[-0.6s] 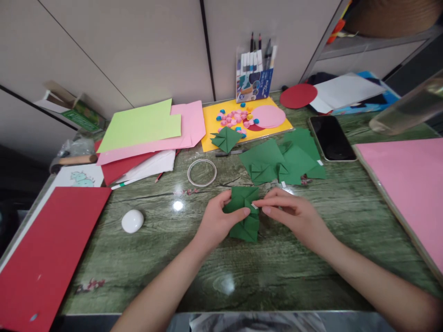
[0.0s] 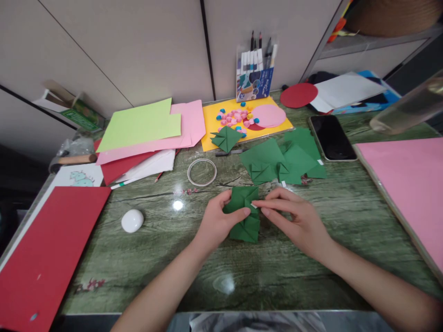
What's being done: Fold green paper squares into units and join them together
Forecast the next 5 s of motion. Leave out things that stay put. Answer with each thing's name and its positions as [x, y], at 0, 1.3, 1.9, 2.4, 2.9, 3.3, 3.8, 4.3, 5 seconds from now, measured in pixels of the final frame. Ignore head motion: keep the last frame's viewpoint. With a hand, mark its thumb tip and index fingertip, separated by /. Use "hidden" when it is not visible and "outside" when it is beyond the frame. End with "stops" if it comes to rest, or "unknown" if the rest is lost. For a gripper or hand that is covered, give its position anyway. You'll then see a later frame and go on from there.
left hand: [251, 210]/[249, 201] [249, 209]/[243, 200] [249, 212]/[241, 201] [254, 213]/[246, 207] [255, 216]/[247, 203] [256, 214]/[249, 201] [258, 216]/[249, 209] [258, 215]/[250, 208] [256, 212]/[249, 205]
right hand: [266, 209]/[253, 204] [270, 219]/[248, 206] [272, 207]/[254, 200] [256, 215]/[262, 221] [257, 219]/[263, 225] [257, 212]/[263, 218] [257, 209]/[268, 216] stops

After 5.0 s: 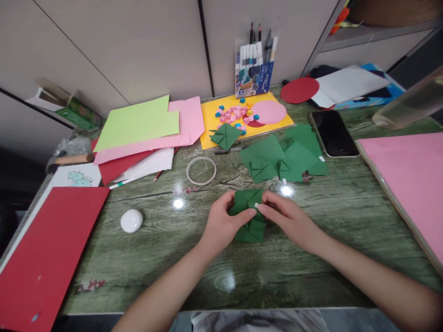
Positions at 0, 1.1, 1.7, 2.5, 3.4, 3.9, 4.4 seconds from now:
right hand: [259, 205]/[269, 214] [262, 208]/[259, 206] [260, 210]/[258, 210] [261, 210]/[260, 212] stops

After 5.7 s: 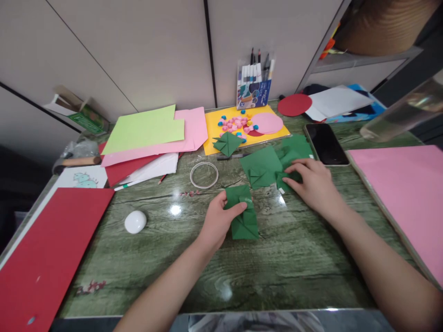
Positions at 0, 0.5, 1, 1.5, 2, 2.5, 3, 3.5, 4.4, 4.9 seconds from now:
folded green paper assembly: [242, 213] [242, 213] [247, 223] [251, 225] [249, 217] [243, 214] [244, 219] [243, 222] stops
folded green paper unit: [290, 173] [289, 170] [275, 209] [277, 207] [268, 187] [267, 193] [263, 202] [259, 203] stops
left hand: [248, 203]/[246, 195] [249, 205]/[247, 198] [256, 220]/[258, 210] [260, 221]/[261, 216] [256, 213]/[256, 207] [251, 208]/[252, 201] [253, 211]/[255, 201] [252, 210]/[254, 204] [251, 211]/[254, 198] [251, 213]/[254, 195]
right hand: [286, 178]/[288, 173] [293, 175]/[292, 170] [272, 205]/[267, 194] [268, 200]/[266, 186] [270, 194]/[273, 174] [273, 196]/[271, 180] [269, 202]/[266, 184] [269, 202]/[265, 198] stops

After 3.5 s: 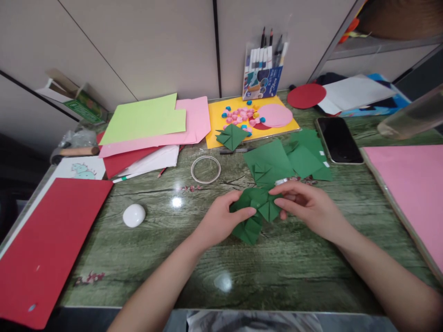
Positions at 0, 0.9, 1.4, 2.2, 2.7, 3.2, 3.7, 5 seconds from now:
left hand: [256, 209]/[258, 202] [255, 210]/[258, 196] [255, 211]/[258, 192] [253, 207]/[255, 187] [252, 207]/[256, 188] [253, 208]/[258, 193] [254, 210]/[258, 192] [253, 212]/[259, 189]
right hand: [275, 201]/[271, 196] [272, 201]/[270, 195] [272, 201]/[272, 195] [272, 201]/[272, 198] [272, 201]/[273, 196] [267, 210]/[263, 204] [266, 215]/[261, 208] [265, 209]/[266, 209]

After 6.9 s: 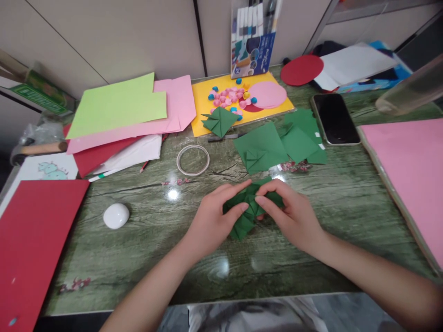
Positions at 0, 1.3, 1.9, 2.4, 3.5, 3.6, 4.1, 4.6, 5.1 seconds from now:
folded green paper unit: [261, 196] [261, 196] [259, 198] [258, 197] [255, 197] [255, 197] [253, 191] stops
left hand: [246, 205]/[253, 183] [253, 211]/[256, 184] [250, 209]/[254, 189] [246, 210]/[254, 189] [245, 201]/[244, 185] [245, 202]/[244, 186] [243, 197]/[239, 190] [244, 199]/[243, 187] [243, 199]/[243, 192]
right hand: [258, 200]/[260, 200] [259, 202]/[261, 201] [258, 204]/[259, 204] [259, 207]/[259, 210] [255, 203]/[255, 194] [255, 203]/[255, 191] [258, 201]/[265, 168] [257, 201]/[256, 200] [256, 200]/[255, 202]

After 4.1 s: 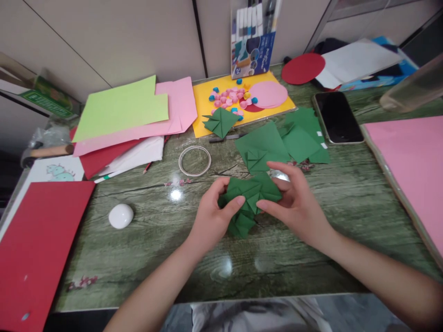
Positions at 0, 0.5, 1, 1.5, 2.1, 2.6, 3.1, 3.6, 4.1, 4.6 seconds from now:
folded green paper assembly: [240, 216] [241, 216] [241, 217] [242, 217] [241, 216] [240, 224] [243, 221] [245, 226] [250, 220] [258, 217]
folded green paper unit: [254, 191] [253, 193] [253, 193] [253, 196] [250, 195] [247, 194] [245, 197] [245, 198] [236, 188] [238, 189]
left hand: [244, 197]/[240, 190] [245, 199]/[244, 187] [244, 199]/[244, 192] [244, 203]/[246, 189] [252, 212]/[247, 203] [251, 205]/[242, 209] [253, 204]/[242, 209] [252, 206]/[251, 202] [245, 196]/[243, 189] [243, 192]/[238, 186]
right hand: [258, 201]/[265, 168] [258, 201]/[257, 200] [257, 200]/[256, 202] [255, 202]/[261, 208] [255, 202]/[257, 199] [256, 201]/[260, 206] [254, 203]/[266, 210] [253, 202]/[270, 211] [254, 208]/[253, 202] [256, 201]/[257, 199]

